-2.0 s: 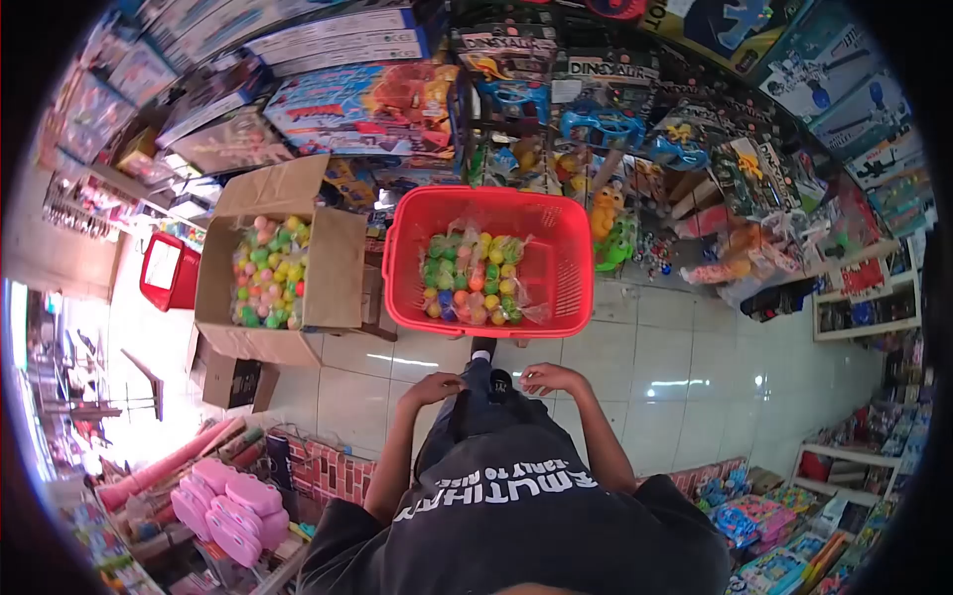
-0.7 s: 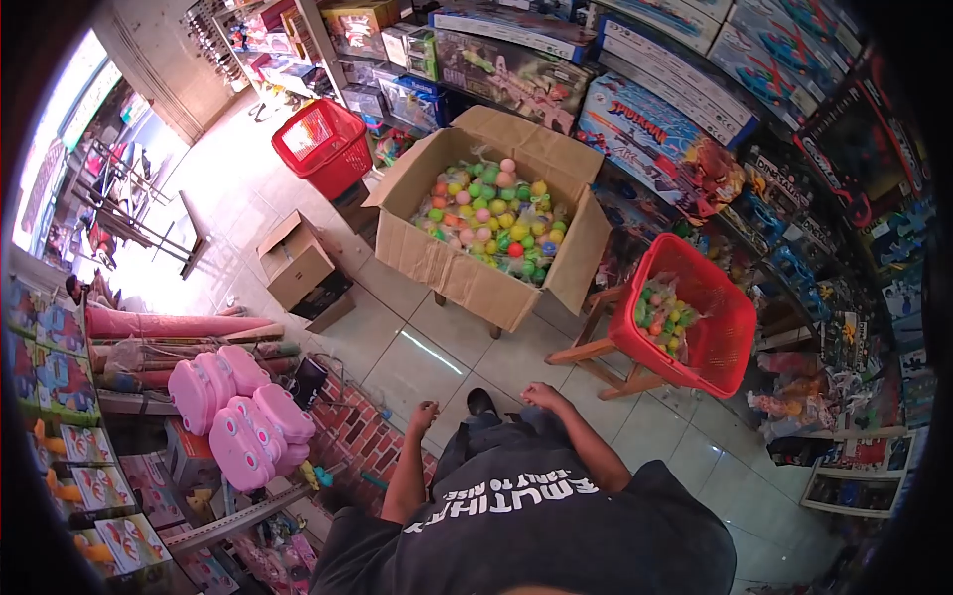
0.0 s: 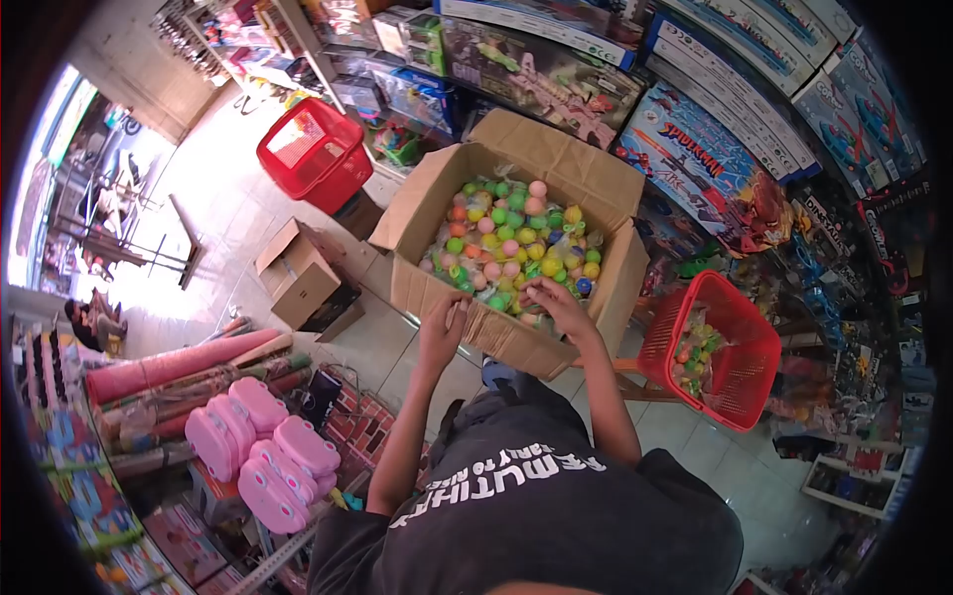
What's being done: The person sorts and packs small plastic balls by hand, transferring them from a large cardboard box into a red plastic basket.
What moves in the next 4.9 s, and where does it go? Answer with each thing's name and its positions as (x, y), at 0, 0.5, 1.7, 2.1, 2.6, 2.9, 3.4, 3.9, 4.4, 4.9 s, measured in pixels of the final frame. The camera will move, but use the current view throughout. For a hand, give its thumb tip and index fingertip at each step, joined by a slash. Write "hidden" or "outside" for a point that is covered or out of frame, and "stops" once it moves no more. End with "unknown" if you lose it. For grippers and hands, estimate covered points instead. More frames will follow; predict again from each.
bag of pink balls: (536, 196) (536, 196) (536, 196) (536, 196) (536, 196) (532, 198) (535, 248) (557, 288) (634, 348) (690, 435)
bag of yellow-green balls: hidden (522, 241) (525, 258) (518, 253) (508, 240) (505, 235) (507, 246) (533, 289) (612, 356) (675, 437)
left hand: (465, 309)/(465, 297) (518, 256)/(519, 250) (523, 262)/(524, 254) (530, 270)/(530, 234) (519, 239)/(510, 222) (515, 237)/(508, 221) (509, 226)/(517, 233) (555, 284)/(559, 278) (634, 347)/(631, 347) (693, 426)/(689, 425)
right hand: (531, 293)/(524, 294) (547, 264)/(559, 245) (552, 263)/(562, 238) (525, 251)/(535, 230) (532, 210)/(546, 192) (524, 209)/(539, 194) (551, 238)/(545, 242) (569, 287)/(577, 278) (636, 378)/(654, 362) (696, 455)/(699, 453)

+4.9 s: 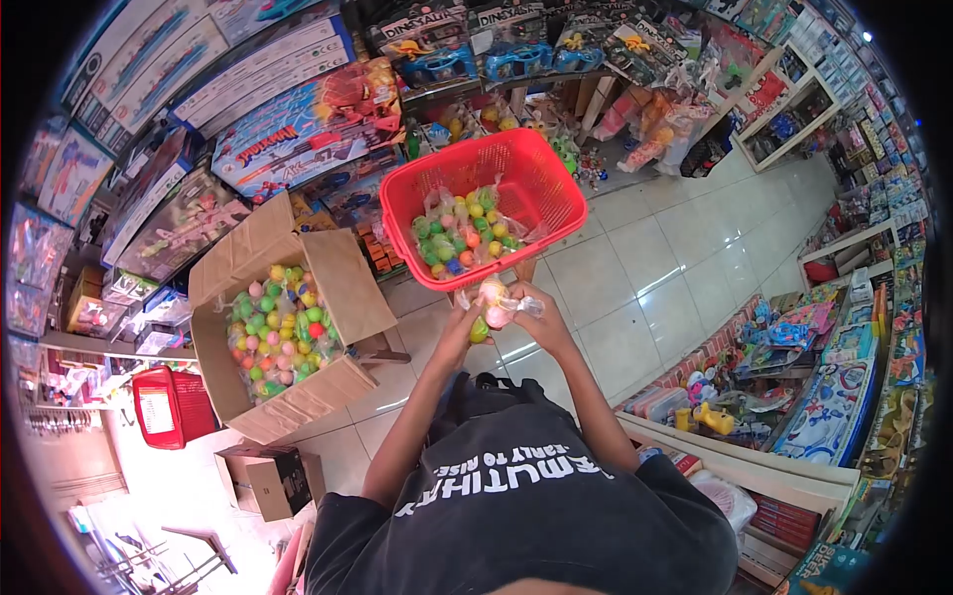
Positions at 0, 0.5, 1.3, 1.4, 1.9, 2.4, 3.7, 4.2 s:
bag of pink balls: (496, 302) (529, 232) (506, 215) (504, 215) (511, 194) (513, 202) stops
bag of yellow-green balls: (476, 323) (506, 247) (492, 218) (491, 217) (505, 205) (530, 218) (524, 239) (524, 243)
left hand: (478, 298)/(489, 295) (517, 229)/(518, 228) (490, 208)/(485, 201) (490, 206)/(483, 201) (512, 202)/(501, 192) (522, 214)/(515, 204) (512, 245)/(520, 239) (517, 248)/(524, 238)
right hand: (508, 315)/(514, 308) (541, 232)/(550, 236) (511, 208)/(509, 200) (509, 211)/(507, 204) (518, 204)/(516, 186) (532, 216)/(533, 211) (526, 246)/(523, 235) (531, 242)/(529, 238)

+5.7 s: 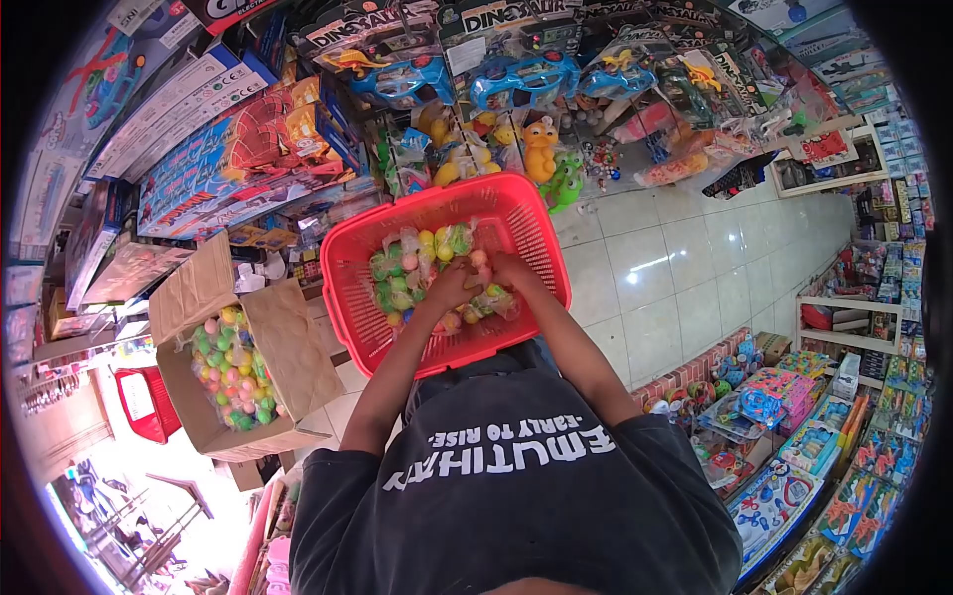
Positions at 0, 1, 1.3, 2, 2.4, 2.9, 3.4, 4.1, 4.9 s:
left hand: (478, 288)/(477, 275) (474, 275)/(475, 259) (470, 291)/(476, 272) (462, 369)/(470, 357) (466, 395)/(467, 392) (446, 434)/(444, 429) (377, 472)/(379, 468) (208, 468)/(203, 460) (212, 386)/(210, 382)
right hand: (491, 280)/(493, 266) (495, 284)/(499, 277) (492, 285)/(496, 277) (538, 335)/(536, 333) (541, 371)/(544, 372) (497, 387)/(500, 381) (395, 430)/(400, 424) (214, 442)/(216, 439) (214, 396)/(210, 384)

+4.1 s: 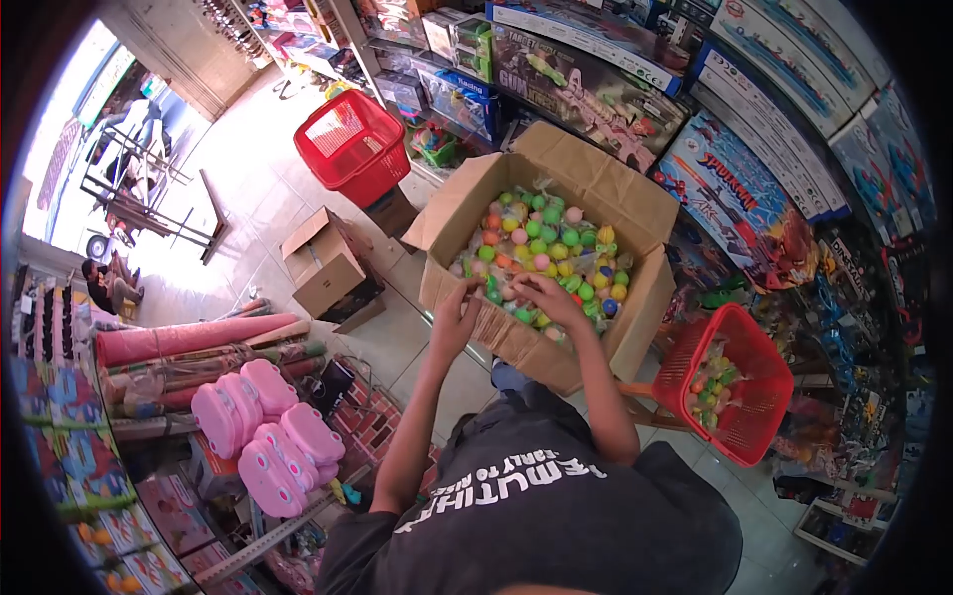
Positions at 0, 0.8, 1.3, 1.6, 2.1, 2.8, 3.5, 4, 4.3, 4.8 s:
bag of orange balls: (491, 229) (492, 225) (496, 230) (491, 229) (489, 235) (494, 245) (609, 337) (680, 432) (699, 438) (735, 408)
bag of yellow balls: hidden (517, 206) (517, 206) (517, 206) (513, 213) (526, 221) (635, 355) (699, 455) (722, 457) (756, 425)
left hand: (479, 292)/(481, 280) (497, 237)/(490, 230) (497, 236)/(488, 224) (494, 225)/(485, 217) (488, 229)/(485, 228) (494, 221)/(505, 224) (620, 315)/(631, 317) (695, 430)/(701, 418) (713, 440)/(717, 429) (745, 398)/(746, 399)
right hand: (519, 288)/(512, 286) (493, 245)/(494, 232) (496, 255)/(500, 236) (501, 245)/(503, 226) (508, 227)/(514, 201) (541, 233)/(547, 232) (641, 359)/(649, 358) (702, 455)/(708, 453) (714, 470)/(726, 464) (751, 432)/(758, 429)

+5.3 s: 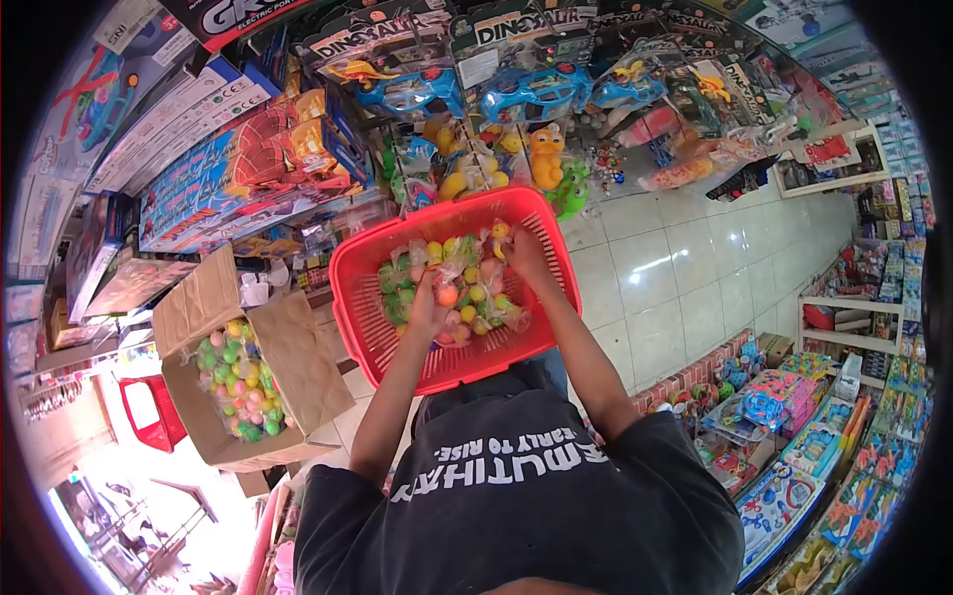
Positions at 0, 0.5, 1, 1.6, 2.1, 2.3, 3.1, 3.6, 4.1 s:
bag of orange balls: (445, 290) (445, 292) (453, 288) (491, 269) (510, 283) (505, 290) (512, 297) stops
left hand: (426, 268)/(445, 263) (429, 273)/(441, 270) (441, 268)/(449, 263) (476, 253)/(496, 253) (500, 294)/(501, 291) (496, 300)/(500, 292) (493, 306)/(507, 293) (494, 302)/(508, 293) (474, 353)/(487, 345)
right hand: (504, 243)/(513, 236) (489, 251)/(496, 240) (483, 251)/(487, 241) (495, 276)/(495, 260) (516, 285)/(520, 274) (514, 301)/(511, 288) (515, 298)/(512, 291) (524, 313)/(517, 301) (551, 340)/(543, 326)

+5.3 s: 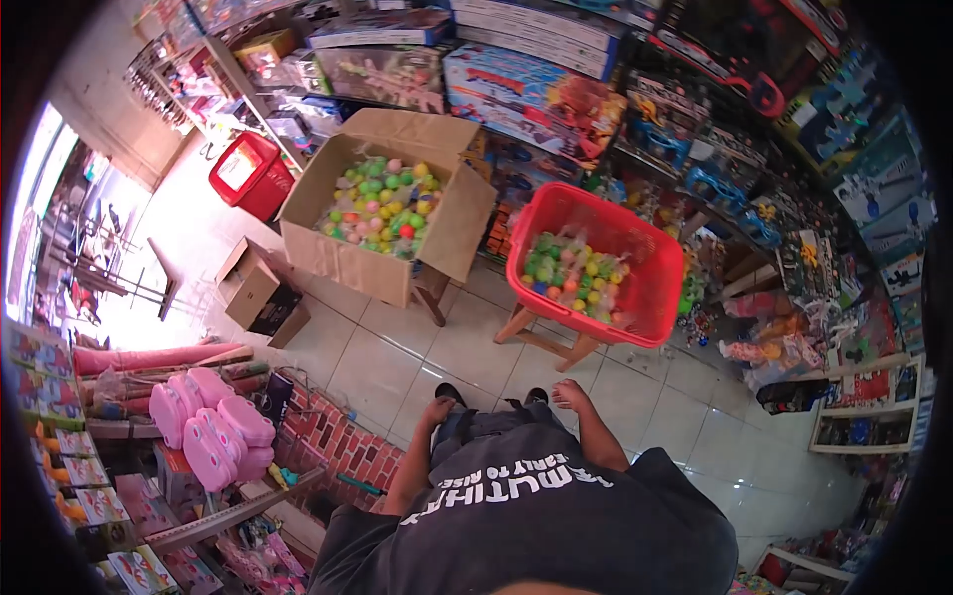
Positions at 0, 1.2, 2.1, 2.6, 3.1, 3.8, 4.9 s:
bag of yellow balls: hidden hidden hidden (362, 194) (353, 187) (364, 213) (545, 329)
bag of green balls: hidden (398, 170) (398, 170) (400, 175) (400, 175) (376, 216) (574, 359)
left hand: (453, 402)/(455, 401) (355, 203)/(359, 194) (381, 209)/(387, 188) (367, 188)/(368, 188) (354, 185)/(362, 192) (364, 202)/(380, 206) (549, 314)/(554, 325)
right hand: (551, 386)/(552, 388) (396, 194)/(404, 187) (387, 204)/(394, 202) (403, 178)/(410, 167) (399, 181)/(408, 169) (374, 220)/(387, 216) (568, 369)/(574, 377)

